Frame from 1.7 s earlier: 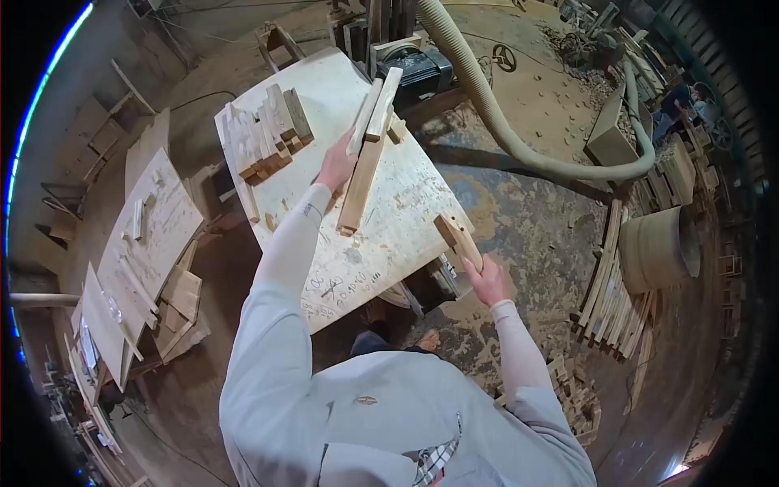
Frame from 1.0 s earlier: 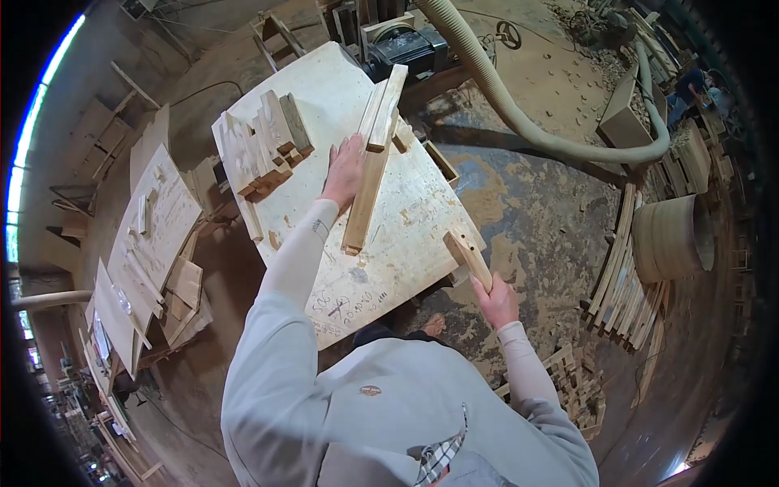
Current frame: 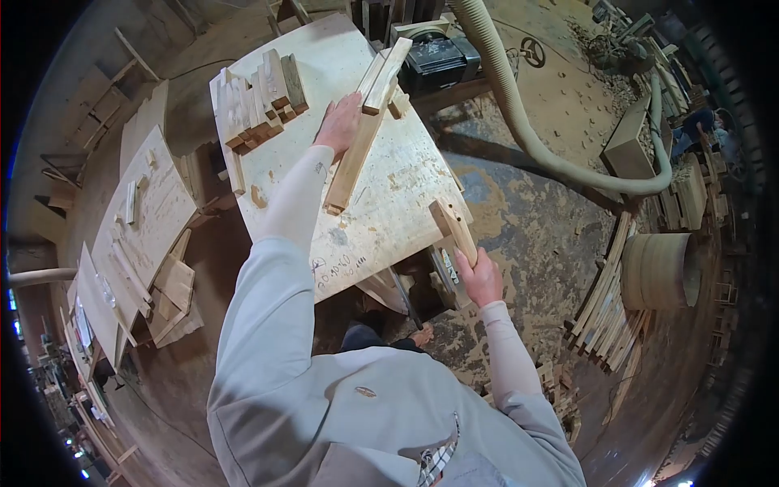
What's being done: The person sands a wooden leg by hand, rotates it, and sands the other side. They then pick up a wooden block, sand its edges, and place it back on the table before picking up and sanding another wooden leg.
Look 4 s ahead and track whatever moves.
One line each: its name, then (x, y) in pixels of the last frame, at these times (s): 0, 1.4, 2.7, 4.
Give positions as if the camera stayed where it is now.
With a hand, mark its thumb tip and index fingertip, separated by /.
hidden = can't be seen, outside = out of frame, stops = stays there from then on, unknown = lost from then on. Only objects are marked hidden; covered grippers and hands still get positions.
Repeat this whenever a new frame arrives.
short pale wooden strip: (368, 85) (396, 73) (388, 77) (391, 77)
sliding plywood machine table with fence: (341, 164) (375, 141) (374, 154) (367, 150)
turned wooden leg handle with drilled holes: (458, 233) (499, 216) (489, 222) (485, 227)
left hand: (360, 110)/(359, 93) (391, 104)/(390, 87) (386, 98)/(385, 80) (382, 99)/(383, 86)
right hand: (458, 253)/(473, 265) (501, 236)/(516, 249) (490, 244)/(504, 253) (486, 247)/(500, 259)

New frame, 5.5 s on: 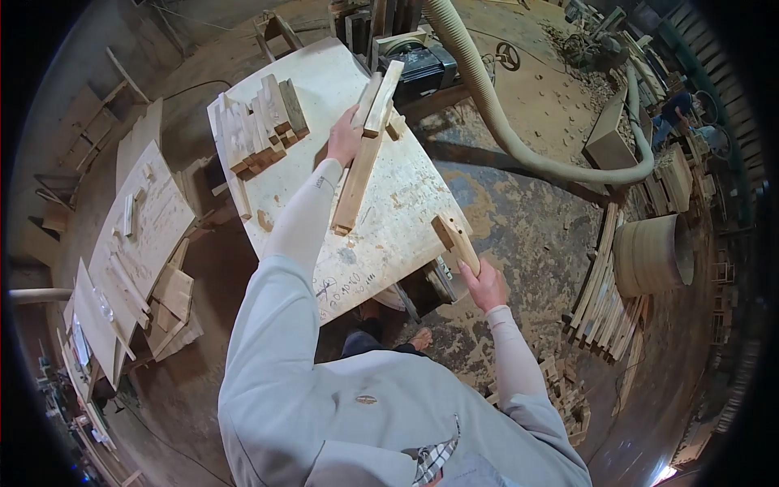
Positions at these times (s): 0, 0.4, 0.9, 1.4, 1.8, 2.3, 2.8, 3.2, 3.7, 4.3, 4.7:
short pale wooden strip: (366, 101) (366, 104) (369, 100) (373, 95) (375, 95) (374, 95) (374, 98) (372, 95) (372, 100) (379, 94) (382, 89)
sliding plywood machine table with fence: (343, 183) (345, 178) (348, 174) (350, 173) (351, 173) (351, 177) (352, 181) (349, 178) (353, 175) (356, 173) (359, 172)
left hand: (360, 127)/(357, 107) (353, 140)/(355, 120) (355, 133)/(362, 115) (363, 125)/(372, 108) (363, 125)/(374, 108) (363, 123)/(374, 105) (361, 119)/(369, 104) (368, 117)/(364, 104) (357, 129)/(359, 108) (374, 119)/(383, 101) (377, 111)/(383, 94)

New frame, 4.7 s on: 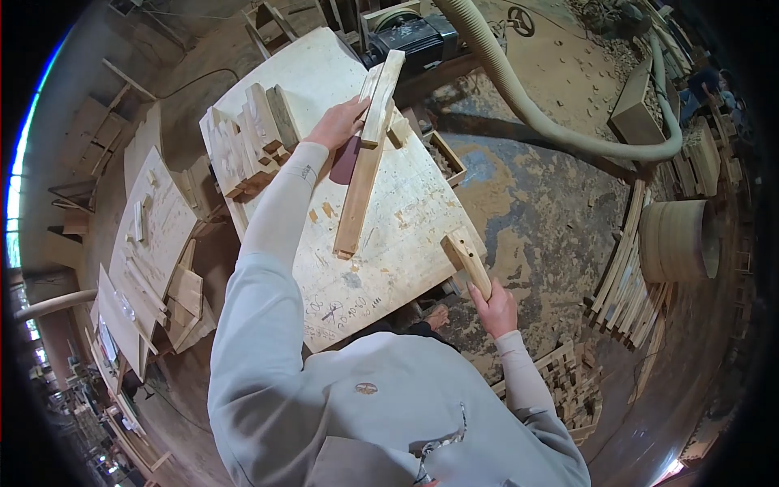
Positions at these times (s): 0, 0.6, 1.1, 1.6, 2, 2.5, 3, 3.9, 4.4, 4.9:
short pale wooden strip: (368, 93) (368, 89) (364, 94) (363, 91) (365, 97) (372, 83) (377, 77) (375, 82) (371, 91) (377, 77)
left hand: (363, 119)/(369, 98) (364, 113)/(371, 95) (358, 115)/(362, 99) (358, 105)/(351, 98) (359, 113)/(350, 114) (370, 93)/(362, 98) (377, 87)/(370, 90) (377, 92)/(369, 86) (362, 99)/(355, 98) (372, 84)/(367, 87)

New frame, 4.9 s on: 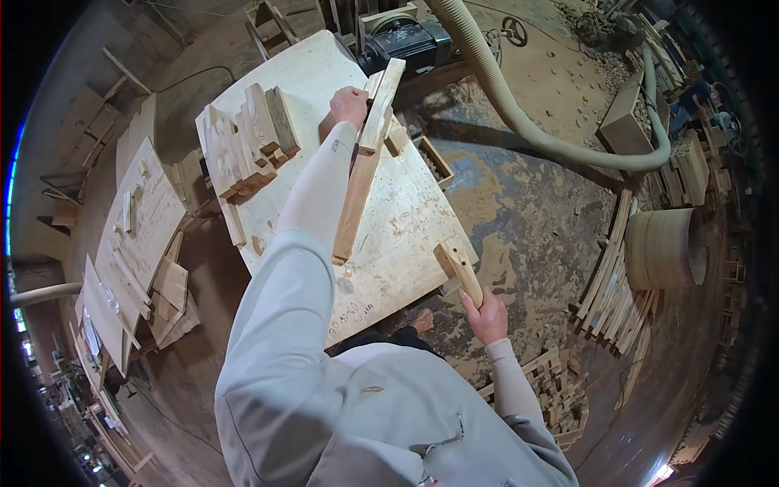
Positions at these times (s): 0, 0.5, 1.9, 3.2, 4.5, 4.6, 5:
sliding plywood machine table with fence: (343, 196) (344, 195) (341, 207) (309, 247) (423, 298) (427, 300) (420, 302)
turned wooden leg handle with drilled holes: (464, 273) (460, 270) (453, 280) (432, 310) (464, 353) stops
left hand: (367, 92)/(361, 95) (367, 90)/(362, 93) (357, 93)/(354, 97) (332, 152)/(330, 134) (487, 322)/(484, 312) stops
right hand: (462, 295)/(477, 301) (460, 291)/(473, 297) (455, 300)/(469, 301) (430, 332)/(441, 331) (462, 396)/(464, 392) (467, 381)/(469, 377) (671, 279)/(672, 278)

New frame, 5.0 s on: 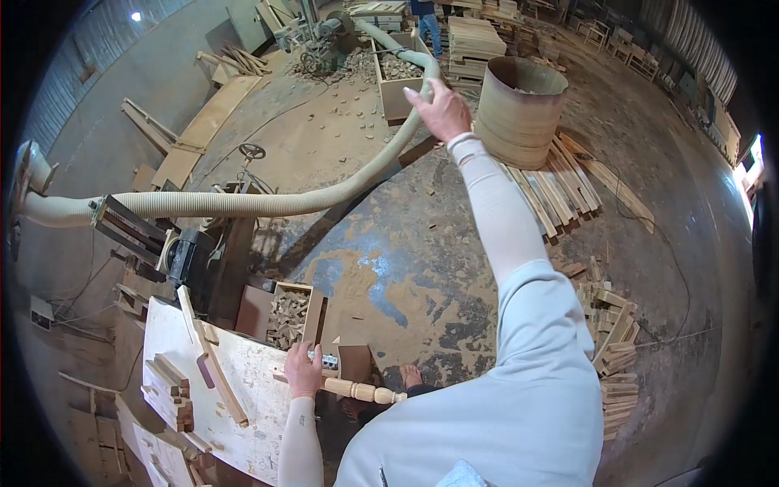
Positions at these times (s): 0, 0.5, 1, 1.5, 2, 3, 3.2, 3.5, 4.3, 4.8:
long squared wooden strip: hidden hidden hidden (160, 409) (160, 409) (152, 407) (181, 376) (197, 363) (203, 356) (201, 353)
sliding plywood machine table with fence: (225, 385) (223, 382) (218, 397) (214, 398) (222, 394) (228, 391) (226, 392) (224, 393) (216, 396) (216, 396)
turned wooden leg handle with drilled holes: (329, 386) (327, 384) (318, 381) (296, 375) (293, 372) (298, 369) (296, 369) stops
left hand: (317, 348)/(312, 344) (318, 347)/(311, 343) (319, 349)/(313, 347) (248, 382)/(241, 376) (172, 417)/(163, 418) (177, 440)/(171, 437) (199, 418)/(189, 411) (214, 398)/(203, 392) (223, 393)/(208, 385) (221, 390)/(207, 381)
right hand: (409, 95)/(430, 85) (466, 410)/(465, 404) (406, 334)/(410, 329) (318, 394)/(317, 374) (298, 386)/(305, 369) (301, 383)/(316, 373) stops

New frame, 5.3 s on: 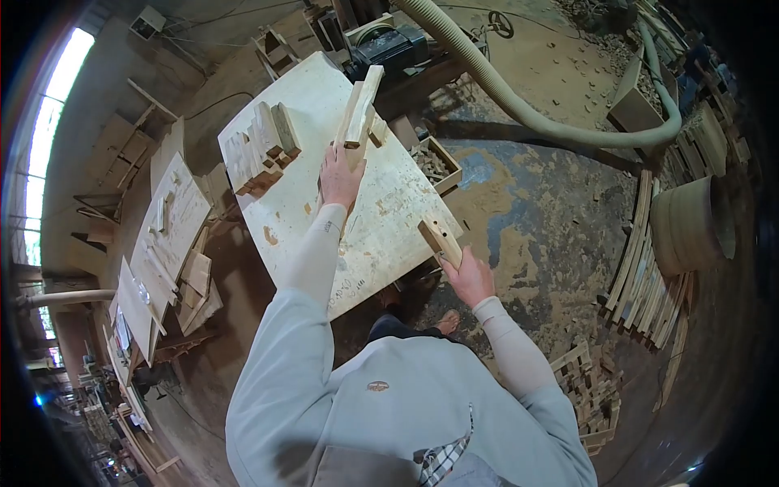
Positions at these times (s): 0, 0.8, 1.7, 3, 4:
sliding plywood machine table with fence: (338, 185) (334, 193) (326, 194) (335, 187) (326, 195)
left hand: (364, 160)/(339, 142) (360, 161)/(338, 145) (335, 163)/(328, 153) (349, 156)/(337, 137) (358, 165)/(334, 134)

